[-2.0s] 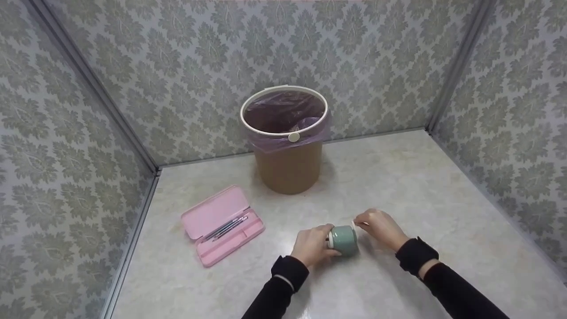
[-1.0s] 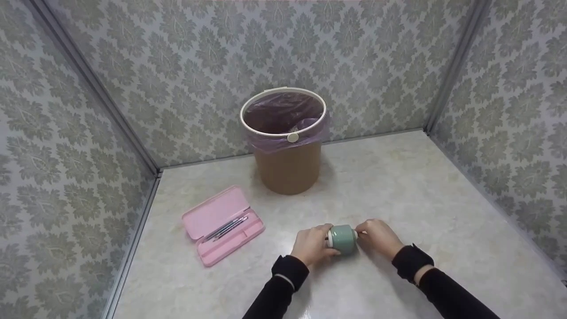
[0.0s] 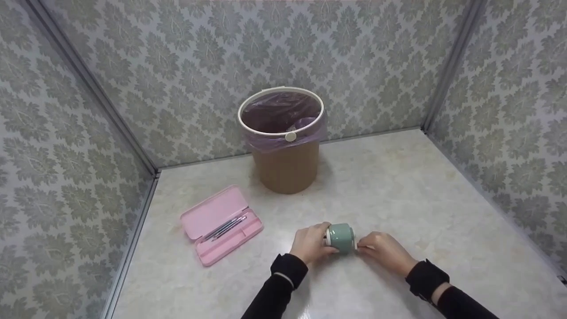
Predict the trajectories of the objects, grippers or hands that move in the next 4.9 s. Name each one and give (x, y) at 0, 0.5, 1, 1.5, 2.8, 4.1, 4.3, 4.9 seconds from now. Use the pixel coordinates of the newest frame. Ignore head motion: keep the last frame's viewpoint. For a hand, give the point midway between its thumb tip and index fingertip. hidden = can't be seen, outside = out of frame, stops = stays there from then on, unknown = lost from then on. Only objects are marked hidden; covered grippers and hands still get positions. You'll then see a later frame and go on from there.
right hand: (351, 247) (356, 247) (356, 237) (351, 221) (352, 237) (355, 250) stops

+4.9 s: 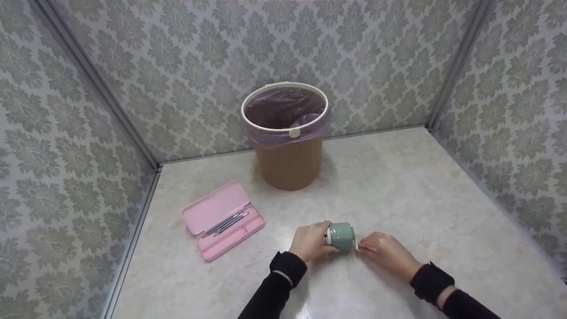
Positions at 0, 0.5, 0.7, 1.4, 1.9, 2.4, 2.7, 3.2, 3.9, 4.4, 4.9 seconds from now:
right hand: (353, 248) (354, 249) (354, 248) (354, 249) (355, 245) (356, 234) (355, 228) (350, 219) (349, 220) (353, 233) (350, 238)

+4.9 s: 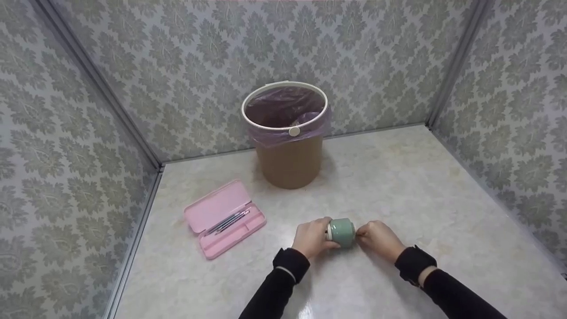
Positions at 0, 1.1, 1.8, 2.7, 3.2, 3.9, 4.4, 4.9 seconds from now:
left hand: (330, 234) (332, 230) (335, 227) (320, 229) (315, 228) stops
right hand: (351, 236) (343, 224) (337, 225) stops

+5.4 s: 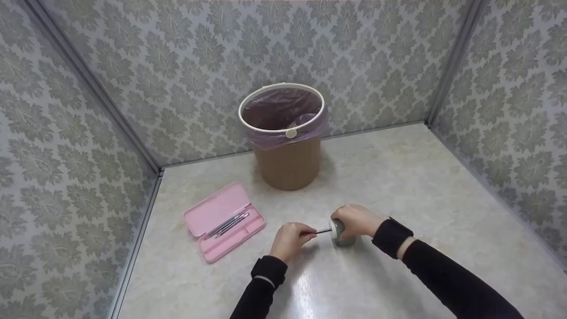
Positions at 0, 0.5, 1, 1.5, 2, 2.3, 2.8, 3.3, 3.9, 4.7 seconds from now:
dark pencil: (320, 231) (318, 232) (317, 233) (309, 233) (297, 236) (294, 230) (300, 217) (311, 212) (313, 208) (318, 206)
left hand: (312, 232) (310, 233) (309, 233) (299, 235) (287, 238) (286, 232) (292, 223) (305, 221) (310, 218) (314, 219)
right hand: (336, 231) (336, 231) (336, 231) (337, 231) (336, 231) (335, 231) (336, 231) (336, 231) (331, 224) (312, 207)

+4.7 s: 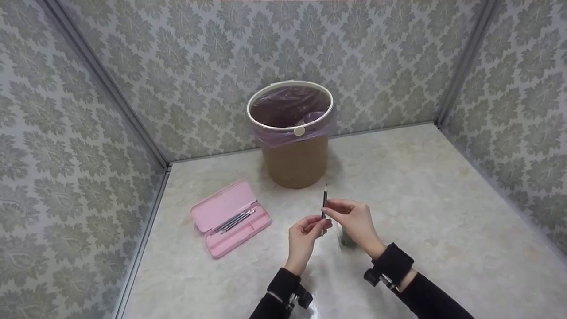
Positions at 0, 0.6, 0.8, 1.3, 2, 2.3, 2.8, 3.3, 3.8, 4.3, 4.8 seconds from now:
dark pencil: (324, 205) (325, 213) (324, 214) (323, 223) (320, 225) (318, 225) (312, 229) (302, 231) (285, 230) (266, 223) (252, 221)
left hand: (320, 217) (316, 216) (311, 215) (313, 222) (312, 224) (308, 225) (301, 230) (283, 235) (228, 239) (211, 238) (213, 239)
right hand: (319, 205) (317, 210) (318, 214) (322, 220) (319, 221) (323, 218) (327, 222) (315, 225) (294, 223) (273, 217) (258, 215)

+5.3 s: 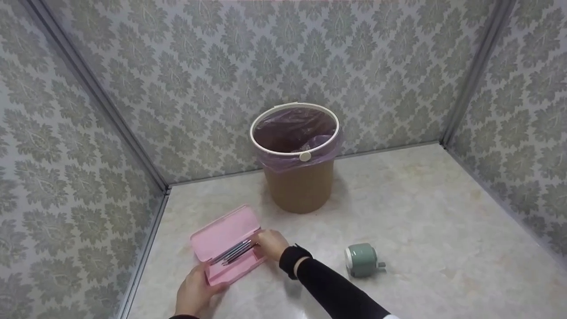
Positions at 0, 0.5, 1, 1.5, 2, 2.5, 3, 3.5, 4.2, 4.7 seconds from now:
right hand: (251, 246) (253, 243) (252, 240) (252, 240) (253, 240) (256, 243) (263, 237) (294, 232) (354, 251) (357, 252)

